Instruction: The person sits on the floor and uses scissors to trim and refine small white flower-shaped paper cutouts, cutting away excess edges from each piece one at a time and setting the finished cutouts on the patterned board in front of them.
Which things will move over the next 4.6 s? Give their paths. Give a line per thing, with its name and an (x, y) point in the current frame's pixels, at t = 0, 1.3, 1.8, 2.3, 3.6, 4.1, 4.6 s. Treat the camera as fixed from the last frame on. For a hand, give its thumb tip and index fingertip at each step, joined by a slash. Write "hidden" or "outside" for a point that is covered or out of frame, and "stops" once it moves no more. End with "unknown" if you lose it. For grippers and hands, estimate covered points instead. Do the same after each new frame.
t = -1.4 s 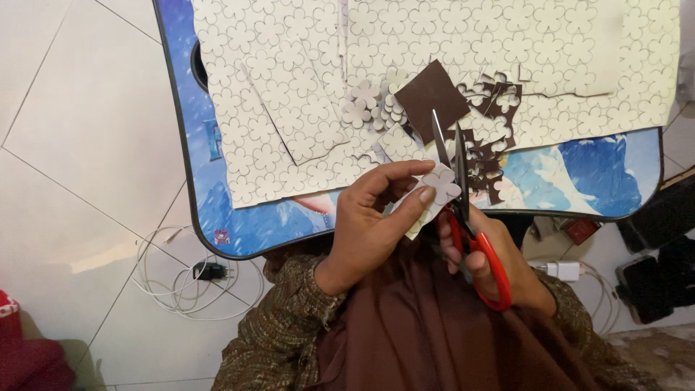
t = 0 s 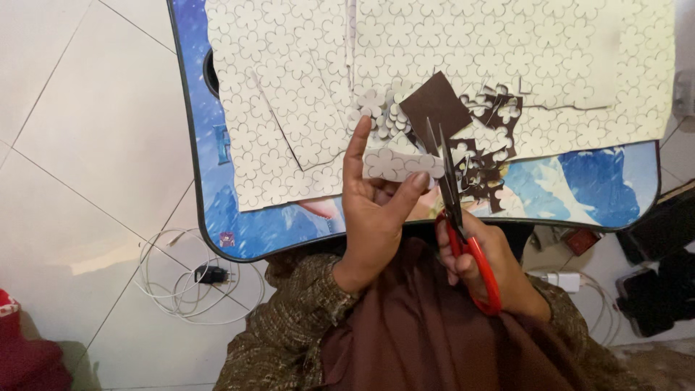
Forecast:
red-handled scissors: (455, 215) (452, 220) (447, 226) (448, 226) (445, 228) (457, 217) (459, 217)
white flower-patterned paper strip: (402, 167) (408, 161) (416, 157) (426, 162) (426, 162) (415, 185) (421, 194)
left hand: (422, 179)/(372, 118) (413, 185)/(354, 118) (404, 178)/(342, 115) (413, 186)/(358, 121) (407, 181)/(364, 122) (434, 197)/(417, 153) (441, 202)/(431, 182)
right hand: (466, 259)/(439, 242) (471, 268)/(451, 252) (459, 271)/(449, 256) (465, 275)/(437, 249) (458, 275)/(445, 252) (476, 269)/(434, 238) (465, 267)/(434, 231)

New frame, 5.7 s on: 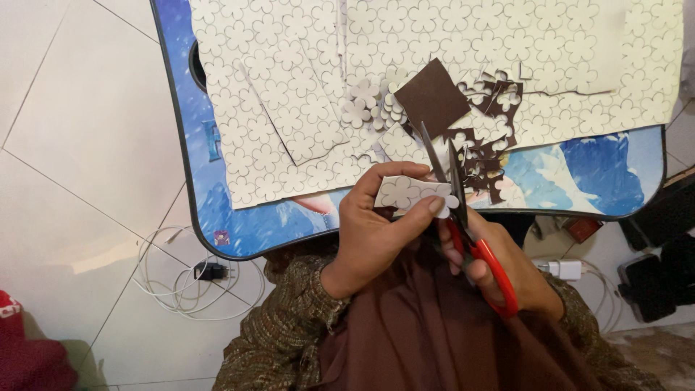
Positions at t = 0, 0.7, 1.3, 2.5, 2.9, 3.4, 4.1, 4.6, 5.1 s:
red-handled scissors: (460, 220) (450, 217) (445, 219) (449, 219) (445, 220) (446, 218) (457, 214) (456, 212) (464, 213)
white flower-patterned paper strip: (414, 194) (403, 174) (404, 165) (438, 167) (441, 167) (439, 166) (433, 168) (434, 163) (444, 173)
left hand: (433, 202)/(424, 170) (412, 190)/(395, 152) (398, 179)/(377, 140) (411, 190)/(386, 138) (405, 184)/(377, 134) (406, 182)/(383, 139) (437, 198)/(424, 179) (429, 192)/(417, 167) (436, 198)/(425, 165)
right hand: (488, 267)/(442, 235) (477, 266)/(451, 251) (468, 268)/(454, 254) (472, 272)/(451, 245) (466, 274)/(453, 252) (465, 271)/(451, 249) (476, 264)/(432, 228) (472, 260)/(433, 230) (491, 261)/(435, 231)

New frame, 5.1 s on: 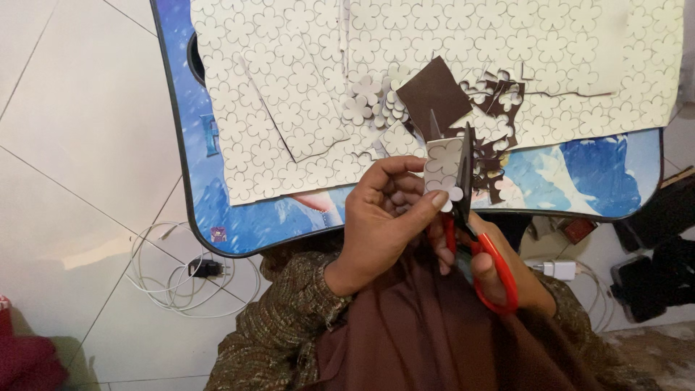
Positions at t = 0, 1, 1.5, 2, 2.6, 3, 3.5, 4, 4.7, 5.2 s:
red-handled scissors: (463, 213) (451, 214) (449, 213) (454, 216) (450, 217) (446, 219) (442, 219) (451, 213) (452, 211) (456, 216)
white flower-patterned paper strip: (443, 173) (443, 167) (442, 169) (447, 183) (441, 189) (432, 186) (425, 183) (449, 182) (442, 178) (444, 190)
left hand: (435, 197)/(425, 164) (409, 186)/(392, 146) (423, 188)/(400, 140) (430, 198)/(410, 147) (416, 191)/(392, 140) (407, 184)/(381, 134) (402, 179)/(378, 133) (424, 194)/(412, 170) (428, 191)/(414, 179) (432, 197)/(431, 176)
right hand: (489, 261)/(432, 230) (477, 265)/(445, 249) (470, 262)/(438, 246) (478, 266)/(435, 233) (475, 268)/(449, 250) (469, 270)/(450, 249) (462, 272)/(450, 252) (476, 263)/(428, 237) (469, 258)/(436, 235) (475, 261)/(430, 227)

